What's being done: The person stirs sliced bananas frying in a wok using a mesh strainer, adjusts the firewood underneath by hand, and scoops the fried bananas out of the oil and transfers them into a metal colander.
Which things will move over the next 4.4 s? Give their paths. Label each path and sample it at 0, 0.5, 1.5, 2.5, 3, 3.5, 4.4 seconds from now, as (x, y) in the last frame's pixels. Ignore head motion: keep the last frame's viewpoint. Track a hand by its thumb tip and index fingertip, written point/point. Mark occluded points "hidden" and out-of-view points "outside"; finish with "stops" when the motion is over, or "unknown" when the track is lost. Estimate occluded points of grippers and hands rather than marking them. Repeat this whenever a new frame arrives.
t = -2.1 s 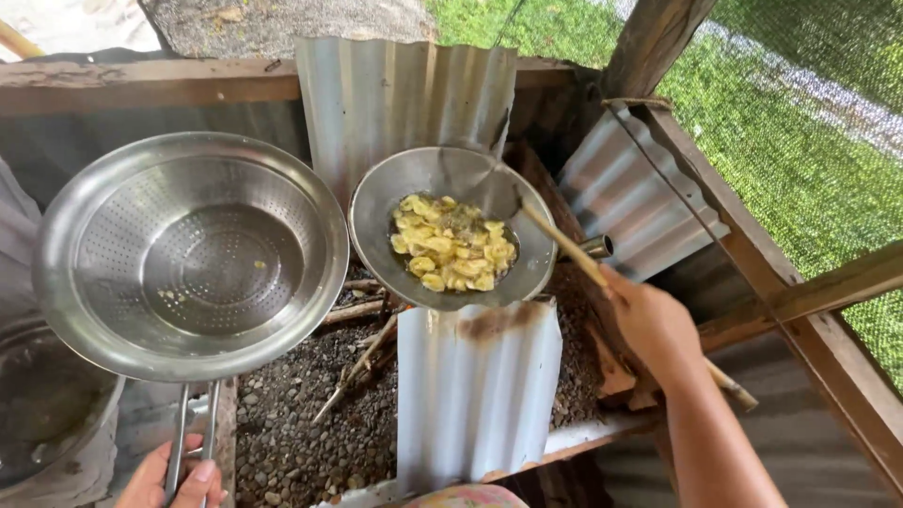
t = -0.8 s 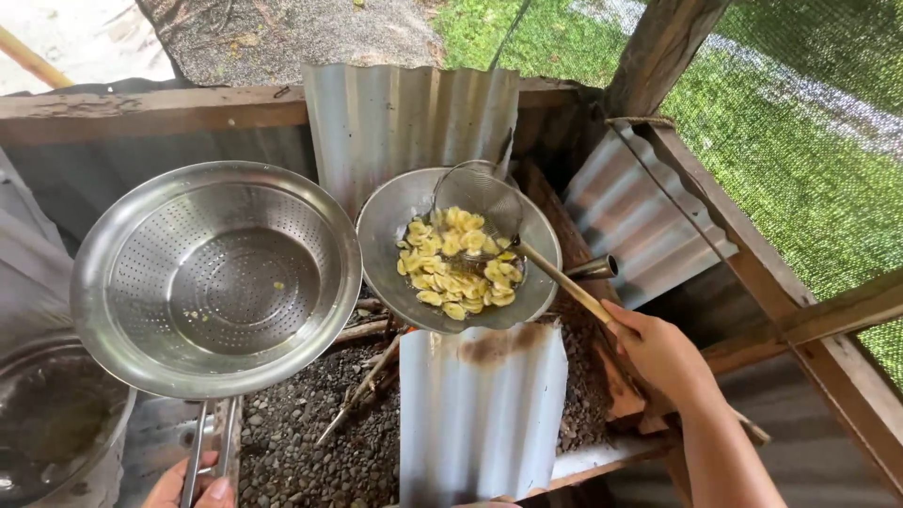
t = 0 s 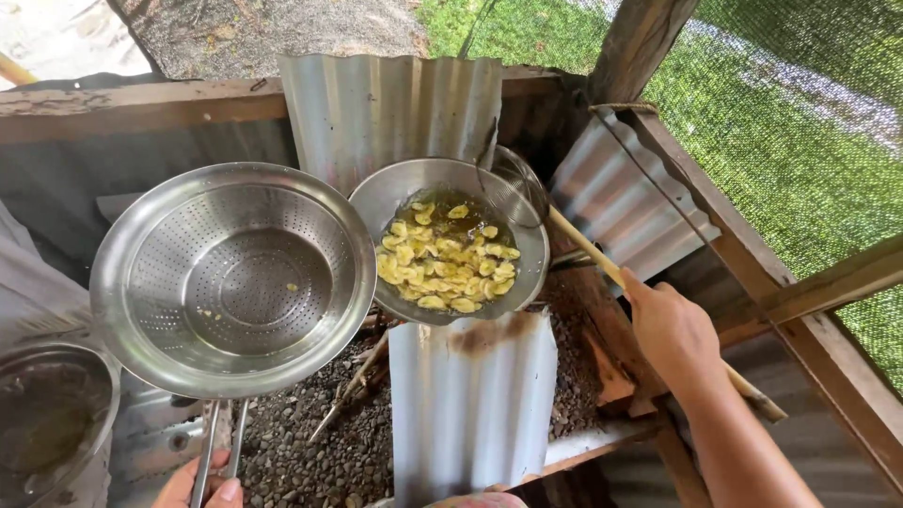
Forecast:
metal colander with handle: (234, 282) (243, 272) (300, 250) (390, 214) (360, 187) (336, 195) (385, 211)
mesh strainer with long wooden handle: (578, 238) (524, 292) (563, 251) (582, 214) (562, 281) (525, 292) (539, 244)
fried banana slices: (447, 262) (417, 273) (463, 266) (415, 248) (391, 223) (369, 230) (410, 243)
left hand: (236, 477)/(222, 453) (239, 478)/(227, 449) (274, 429)/(268, 408) (344, 349)/(344, 341) (319, 342)/(317, 330) (304, 351)/(301, 339) (338, 346)/(338, 336)
right hand: (634, 301)/(622, 274) (580, 314)/(568, 301) (627, 305)/(614, 283) (652, 312)/(643, 276) (614, 321)/(607, 307) (585, 315)/(570, 307) (630, 324)/(612, 286)

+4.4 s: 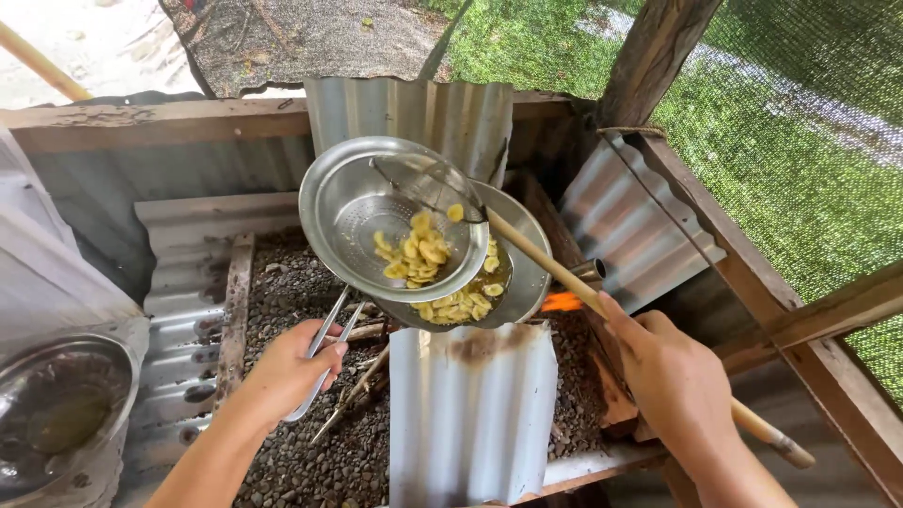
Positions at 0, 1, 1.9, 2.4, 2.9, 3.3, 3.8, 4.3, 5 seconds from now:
metal colander with handle: (392, 223) (370, 201) (346, 207) (391, 219) (391, 196) (376, 185) (364, 197) (357, 210) (374, 210)
mesh strainer with long wooden handle: (536, 255) (534, 312) (605, 257) (535, 253) (571, 256) (521, 286) (539, 298) (596, 231) (592, 246)
fried banana slices: (416, 254) (399, 239) (372, 245) (417, 249) (417, 230) (405, 218) (394, 230) (383, 241) (399, 240)
left hand: (344, 349)/(344, 341) (322, 338)/(323, 329) (304, 343)/(301, 336) (341, 342)/(341, 336) (339, 325)/(339, 318) (332, 318)/(330, 311) (323, 330)/(320, 322) (315, 343)/(310, 335) (333, 341)/(331, 332)
right hand: (624, 334)/(607, 296) (586, 342)/(579, 327) (676, 305)/(663, 288) (615, 326)/(601, 292) (621, 309)/(612, 286) (569, 319)/(560, 302) (601, 329)/(590, 317) (672, 300)/(661, 277) (649, 301)/(643, 276)

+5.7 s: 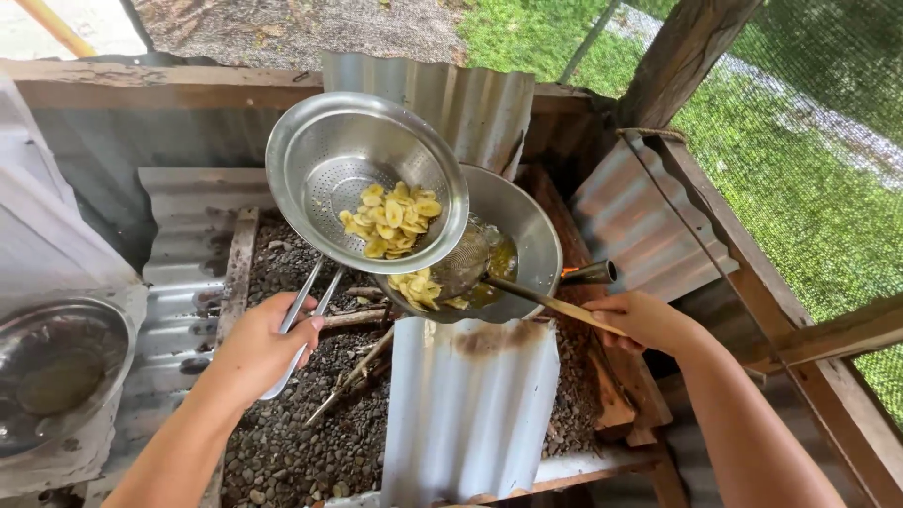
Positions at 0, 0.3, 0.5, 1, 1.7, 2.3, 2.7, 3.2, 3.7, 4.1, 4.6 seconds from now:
metal colander with handle: (367, 186) (356, 185) (349, 188) (398, 203) (379, 173) (366, 177) (369, 183) (366, 190) (392, 199) (375, 190) (350, 188)
mesh strainer with long wooden handle: (536, 298) (563, 285) (604, 261) (539, 248) (568, 265) (527, 298) (541, 304) (613, 235) (596, 225) (583, 282) (532, 306)
fried banana slices: (392, 220) (382, 218) (372, 221) (417, 232) (405, 206) (391, 210) (391, 217) (387, 224) (412, 230) (396, 223) (375, 221)
left hand: (321, 324)/(318, 315) (311, 326)/(308, 315) (308, 327)/(303, 316) (341, 327)/(342, 321) (328, 311)/(326, 303) (317, 317)/(314, 308) (318, 320)/(314, 311) (316, 321)/(313, 312) (337, 321)/(336, 314) (323, 322)/(319, 312) (306, 325)/(302, 316)
right hand: (597, 318)/(583, 311) (638, 315)/(625, 307) (684, 299)/(673, 290) (632, 331)/(614, 293) (616, 322)/(605, 301) (591, 337)/(578, 323) (604, 337)/(593, 325) (695, 317)/(678, 287) (661, 322)/(653, 286) (645, 344)/(633, 315) (597, 339)/(584, 328)

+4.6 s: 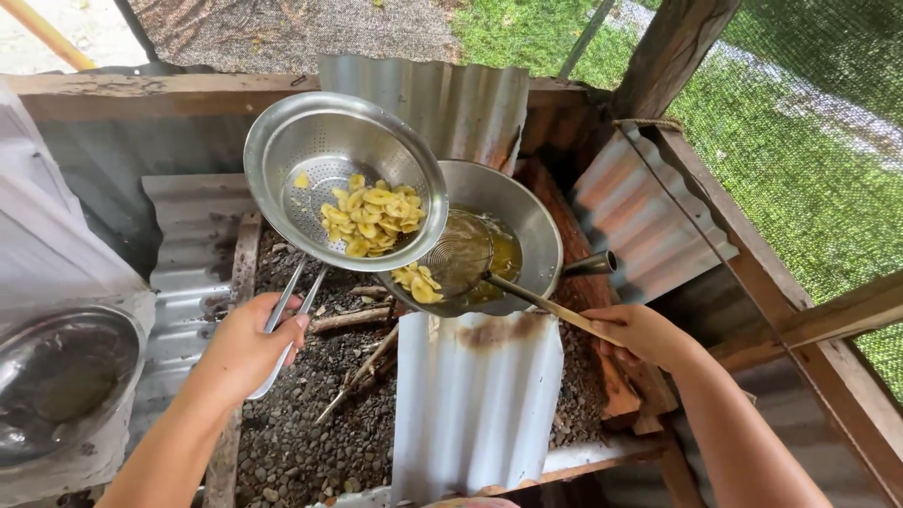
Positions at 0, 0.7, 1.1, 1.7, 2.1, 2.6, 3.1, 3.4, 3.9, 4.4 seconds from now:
metal colander with handle: (346, 185) (344, 187) (402, 200) (368, 175) (358, 183) (357, 176) (351, 183) (355, 187) (376, 191) (357, 171)
mesh strainer with long wooden handle: (532, 296) (610, 235) (555, 236) (573, 246) (520, 277) (542, 304) (564, 275) (612, 224) (577, 194) (534, 255)
fried banana slices: (371, 217) (368, 219) (424, 226) (398, 202) (389, 210) (386, 203) (379, 209) (380, 212) (399, 217) (386, 199)
left hand: (306, 322)/(302, 314) (306, 323)/(302, 312) (345, 320)/(347, 314) (322, 305)/(321, 299) (313, 314)/(312, 308) (314, 312)/(313, 304) (307, 317)/(307, 311) (312, 320)/(309, 313) (327, 316)/(327, 311) (314, 308)/(313, 301)
right hand: (598, 327)/(584, 317) (689, 290)/(679, 277) (647, 331)/(632, 291) (622, 299)/(615, 279) (572, 319)/(563, 298) (610, 335)/(597, 324) (640, 310)/(629, 300) (692, 284)/(681, 269) (661, 297)/(654, 265) (583, 303)/(574, 281)

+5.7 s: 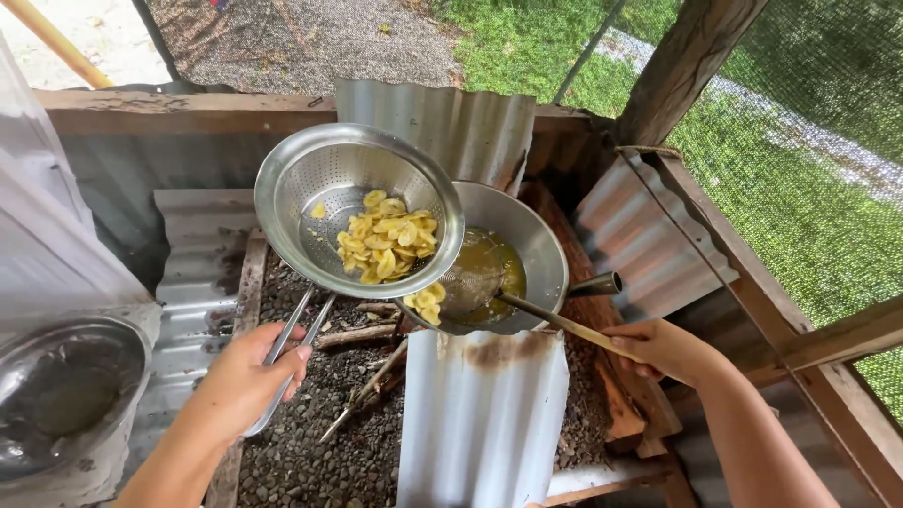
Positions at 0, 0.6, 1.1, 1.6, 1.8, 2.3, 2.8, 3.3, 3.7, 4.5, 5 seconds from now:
metal colander with handle: (358, 213) (381, 218) (379, 215) (347, 208) (340, 212) (348, 215) (391, 219) (365, 211) (356, 225) (346, 221) (375, 226)
mesh strainer with long wooden handle: (543, 313) (589, 245) (608, 243) (532, 300) (530, 311) (611, 249) (584, 229) (565, 258) (593, 267) (568, 287) (551, 247)
fried banana slices: (387, 238) (404, 241) (406, 240) (379, 233) (373, 235) (380, 240) (415, 243) (393, 235) (386, 248) (379, 246) (403, 248)
left hand: (307, 354)/(309, 345) (328, 349)/(328, 342) (324, 348)/(325, 342) (298, 351)/(298, 343) (293, 355)/(293, 348) (300, 354)/(299, 346) (334, 345)/(335, 341) (316, 345)/(316, 339) (307, 363)/(308, 355) (294, 368)/(296, 359) (321, 361)/(322, 353)
right hand: (615, 343)/(605, 335) (672, 330)/(663, 300) (664, 322)/(660, 293) (590, 338)/(579, 321) (597, 346)/(584, 335) (702, 313)/(689, 300) (668, 330)/(657, 293) (614, 307)/(604, 286) (665, 324)/(652, 300) (644, 338)/(633, 323) (649, 341)/(640, 301)

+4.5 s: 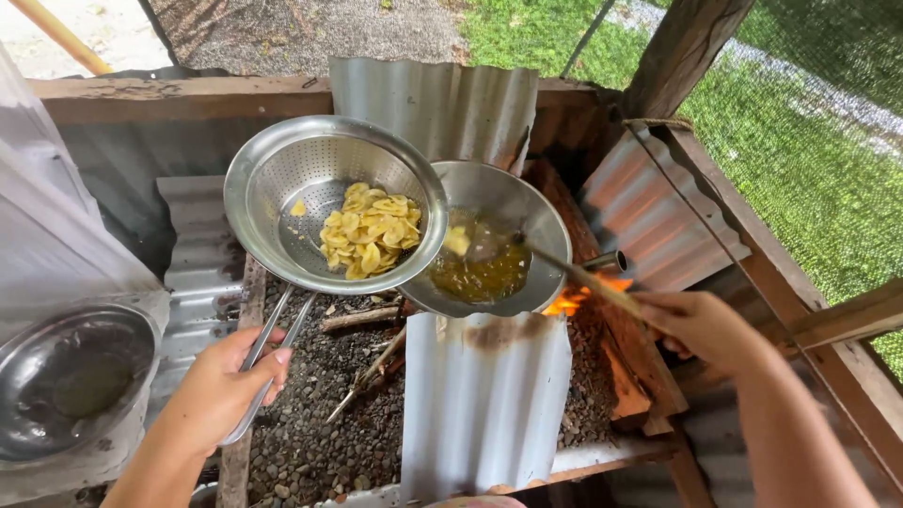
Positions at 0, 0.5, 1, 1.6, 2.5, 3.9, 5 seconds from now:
metal colander with handle: (334, 207) (364, 211) (360, 232) (309, 237) (291, 238) (456, 203) (481, 190)
mesh strainer with long wooden handle: (567, 268) (543, 228) (595, 239) (545, 269) (535, 274) (574, 282) (601, 279)
fried banana slices: (370, 231) (395, 233) (385, 256) (342, 257) (331, 257) (459, 230) (483, 227)
left hand: (287, 357)/(290, 347) (314, 348)/(316, 341) (310, 373)/(308, 365) (264, 395)/(263, 381) (253, 393)/(255, 382) (413, 336)/(411, 320) (440, 332)/(436, 317)
right hand: (646, 318)/(635, 303) (646, 323)/(636, 282) (659, 313)/(657, 286) (610, 312)/(599, 299) (597, 305)/(586, 296) (649, 385)/(649, 351) (675, 376)/(672, 344)

